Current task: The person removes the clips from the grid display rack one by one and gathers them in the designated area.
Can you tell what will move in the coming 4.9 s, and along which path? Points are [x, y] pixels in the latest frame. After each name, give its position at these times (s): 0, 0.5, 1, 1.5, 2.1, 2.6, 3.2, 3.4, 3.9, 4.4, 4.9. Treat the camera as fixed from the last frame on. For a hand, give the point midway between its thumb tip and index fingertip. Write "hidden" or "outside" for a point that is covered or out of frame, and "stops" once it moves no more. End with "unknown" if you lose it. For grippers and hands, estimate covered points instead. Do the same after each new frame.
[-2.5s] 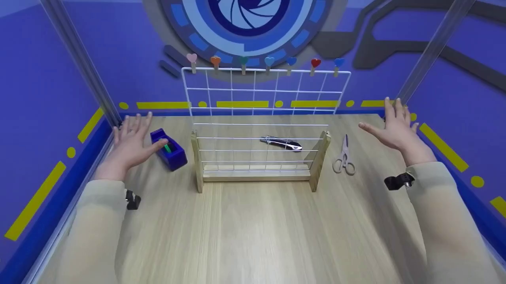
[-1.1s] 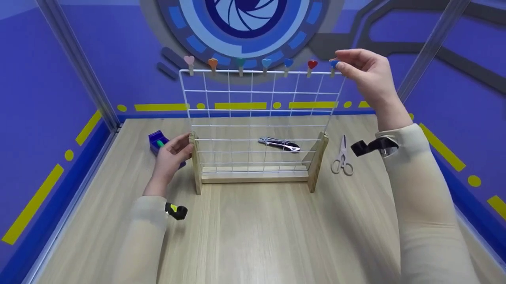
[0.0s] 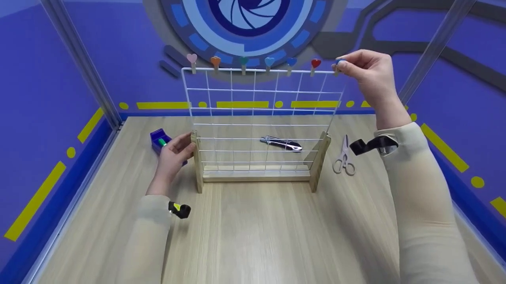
blue heart clip: [338, 66] [353, 54] [350, 84] [322, 141] [300, 183] [287, 201] [273, 209] [270, 210] stops
right hand: [339, 66] [355, 55] [352, 83] [324, 143] [302, 184] [289, 202] [274, 209] [272, 210] [271, 209] [273, 208] [289, 179]

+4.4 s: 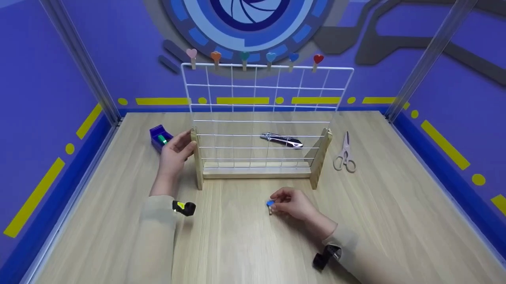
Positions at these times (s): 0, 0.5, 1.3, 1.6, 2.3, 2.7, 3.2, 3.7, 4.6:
red heart clip: [318, 62] [318, 62] [318, 62] [318, 62] [317, 61] [317, 61] [317, 61] [322, 53] [316, 112]
right hand: [274, 205] [290, 176] [334, 72] [332, 48] [317, 64] [317, 64] [318, 64] [326, 54] [317, 113]

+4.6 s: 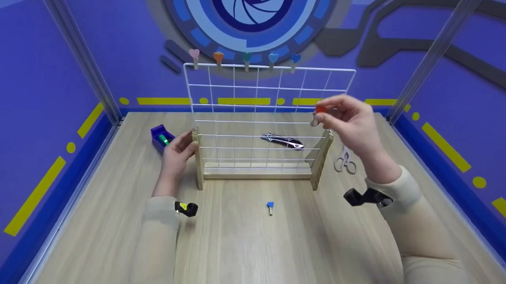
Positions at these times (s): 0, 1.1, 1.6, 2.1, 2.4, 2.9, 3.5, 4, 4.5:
red heart clip: [318, 114] [289, 188] [281, 205] stops
right hand: [319, 114] [289, 189] [282, 205] [280, 207] [280, 207] [285, 198] [296, 162] [314, 100] [309, 49]

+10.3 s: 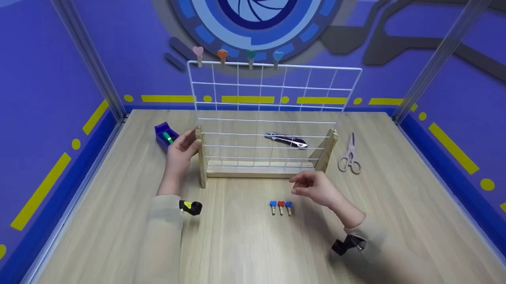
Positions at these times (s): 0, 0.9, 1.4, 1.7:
right hand: [294, 189] [307, 105] [294, 50] [282, 55]

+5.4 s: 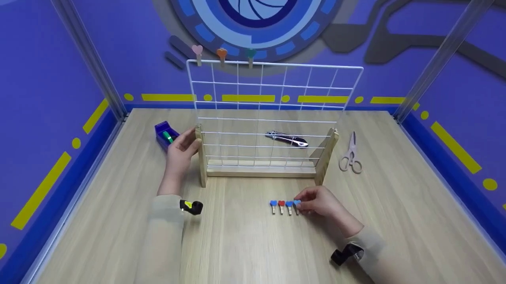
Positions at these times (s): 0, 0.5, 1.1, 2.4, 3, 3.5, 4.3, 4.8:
green heart clip: [251, 57] [251, 57] [251, 57] [251, 57] [252, 58] [252, 58] [263, 58] [272, 104]
right hand: [298, 205] [299, 206] [304, 193] [283, 73] [253, 54] [253, 58] [266, 58] [275, 105]

